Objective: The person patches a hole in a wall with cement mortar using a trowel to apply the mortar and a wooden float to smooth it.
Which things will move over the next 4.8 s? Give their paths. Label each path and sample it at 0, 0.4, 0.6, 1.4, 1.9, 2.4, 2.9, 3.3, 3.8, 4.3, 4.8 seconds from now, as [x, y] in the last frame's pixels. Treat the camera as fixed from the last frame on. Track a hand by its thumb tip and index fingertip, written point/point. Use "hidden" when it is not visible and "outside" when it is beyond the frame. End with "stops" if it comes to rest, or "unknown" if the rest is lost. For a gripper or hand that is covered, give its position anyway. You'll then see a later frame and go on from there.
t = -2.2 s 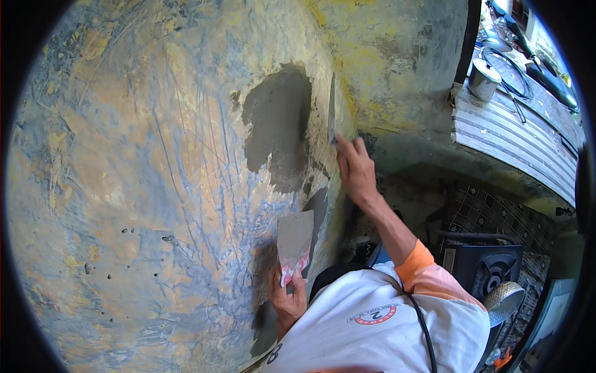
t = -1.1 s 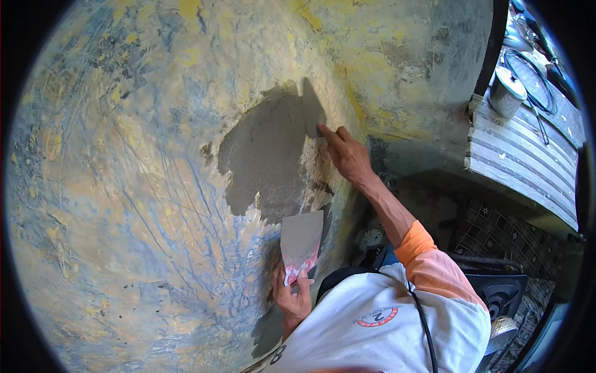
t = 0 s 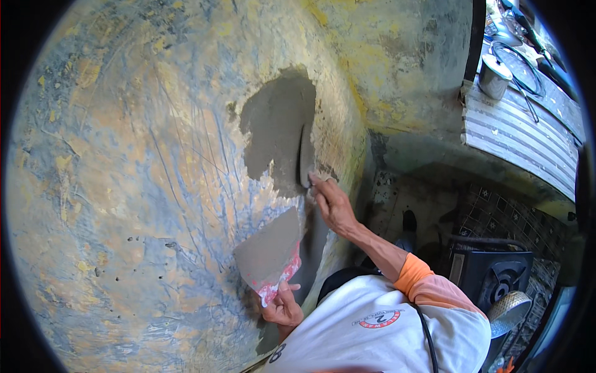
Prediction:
pointed metal trowel: [306, 159] [332, 154] [312, 163] [275, 183] [295, 172] [331, 127] [325, 108] [300, 110] [276, 132] [323, 104] [284, 115]
red mortar-coated flat float: [270, 255] [257, 265] [262, 266] [262, 273] [256, 269] [260, 263] [270, 255] [275, 254] [278, 257] [271, 258] [270, 256]
left hand: [280, 284]/[268, 275] [272, 296]/[258, 286] [276, 296]/[263, 285] [277, 299]/[269, 295] [274, 297]/[256, 287] [275, 293]/[264, 283] [283, 285]/[271, 274] [286, 283]/[276, 274] [287, 286]/[280, 277] [283, 289]/[269, 279] [283, 285]/[270, 274]
right hand: [320, 194]/[313, 175] [339, 183]/[342, 182] [323, 189]/[327, 189] [302, 189]/[322, 184] [315, 197]/[330, 195] [335, 151]/[341, 160] [333, 129]/[340, 142] [306, 137]/[320, 151] [289, 164]/[306, 170] [329, 128]/[336, 139] [293, 146]/[310, 155]

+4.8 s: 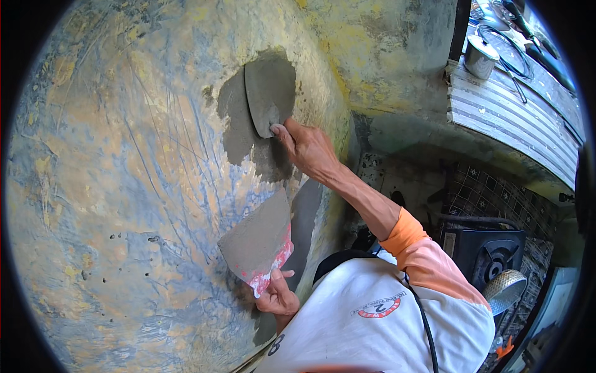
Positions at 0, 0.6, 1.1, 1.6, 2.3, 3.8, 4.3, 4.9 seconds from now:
pointed metal trowel: [264, 99] [292, 106] [271, 99] [283, 144] [303, 91] [337, 74] [309, 160] [356, 170]
red mortar-coated flat float: [258, 244] [257, 250] [260, 241] [260, 240] [255, 243] [240, 250] [212, 281] [226, 286]
left hand: [274, 273]/[259, 263] [274, 281]/[258, 271] [278, 269]/[263, 262] [278, 270]/[260, 260] [273, 273]/[256, 265] [259, 274]/[245, 266] [234, 303]/[250, 300] [244, 309]/[247, 303]
right hand: [275, 130]/[293, 138] [310, 131]/[322, 134] [292, 118]/[307, 121] [303, 159]/[317, 156] [314, 118]/[327, 125] [339, 96]/[347, 104] [315, 175]/[322, 178] [356, 180]/[356, 193]

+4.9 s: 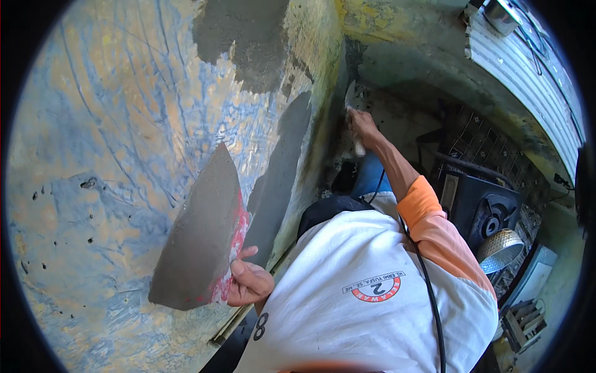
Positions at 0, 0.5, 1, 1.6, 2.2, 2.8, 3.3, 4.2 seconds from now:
pointed metal trowel: [350, 97] [330, 122] [288, 144] [273, 170] [296, 173] [283, 212] [289, 199] outside
red mortar-coated flat float: [201, 235] [224, 250] [243, 272] [244, 270] [247, 272] [227, 276] [228, 278] [254, 270]
left hand: [225, 263]/[228, 254] [239, 279]/[225, 272] [246, 296]/[245, 292] [246, 295]/[243, 290] [251, 295]/[246, 290] [239, 299]/[239, 295] [239, 301]/[242, 297] [250, 283]/[246, 277]
right hand: [349, 108]/[349, 123] [331, 132]/[329, 145] [287, 165]/[290, 175] [279, 195]/[284, 198] [298, 194]/[300, 200] [288, 224]/[292, 230] [289, 218]/[290, 227] outside

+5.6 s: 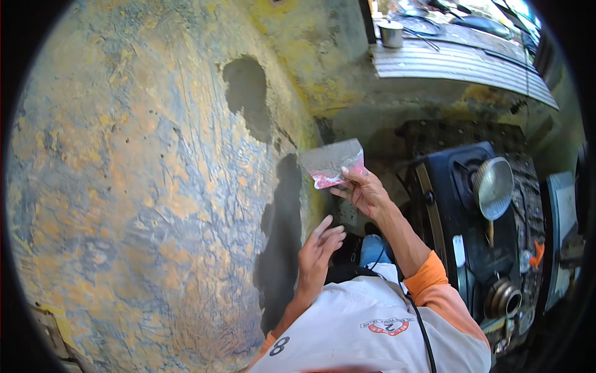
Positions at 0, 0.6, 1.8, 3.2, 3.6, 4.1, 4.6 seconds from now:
red mortar-coated flat float: [333, 163] [255, 52] [267, 129] [259, 69] [244, 43] [280, 77] [253, 98]
left hand: [333, 237]/[328, 219] [193, 218]/[173, 208] [191, 205]/[168, 196] [210, 198]/[196, 197] [212, 200]/[197, 197] unknown
right hand: [349, 165]/[346, 164] [278, 62]/[262, 49] [284, 143]/[270, 129] [254, 56]/[257, 64] [250, 29]/[252, 35] [286, 78]/[288, 82] [266, 125]/[258, 101]

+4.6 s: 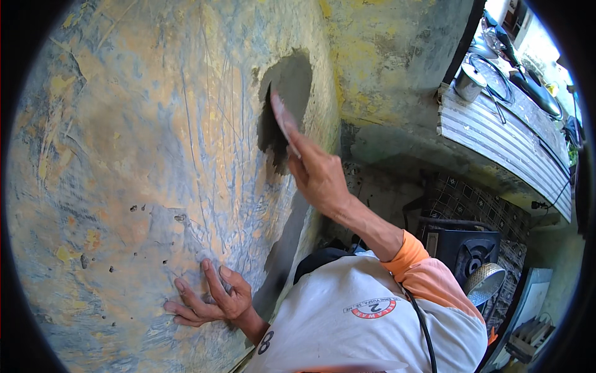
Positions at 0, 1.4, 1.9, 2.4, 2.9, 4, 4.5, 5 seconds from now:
red mortar-coated flat float: [284, 119] [320, 92] [320, 145] [302, 136] [290, 84] [321, 143] [304, 171] [294, 155]
left hand: [219, 270]/[201, 262] [207, 269]/[189, 266] [206, 271]/[187, 268] [205, 270]/[186, 267] [205, 270]/[186, 267] [205, 270]/[186, 266] [207, 266]/[189, 264] [209, 268]/[193, 265]
right hand: [293, 163]/[291, 128] [334, 119]/[328, 95] [335, 160]/[326, 140] [313, 162]/[306, 137] [311, 113]/[303, 90] [335, 165]/[331, 144] [326, 193]/[310, 170] [315, 195]/[302, 166]

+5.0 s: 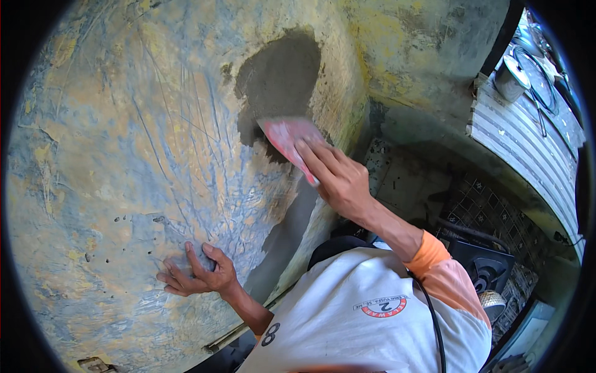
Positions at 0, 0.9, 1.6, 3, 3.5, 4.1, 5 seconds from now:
red mortar-coated flat float: [293, 142] [282, 183] [353, 140] [334, 74] [343, 81] [309, 129] [359, 92]
left hand: [201, 247]/[185, 245] [203, 243]/[188, 241] [196, 274]/[171, 274] [197, 274]/[176, 273] stops
right hand: [314, 185]/[299, 156] [314, 188]/[293, 172] [357, 163]/[355, 148] [336, 102]/[341, 76] [352, 111]/[351, 87] [326, 154]/[316, 133] [378, 103]/[375, 107]

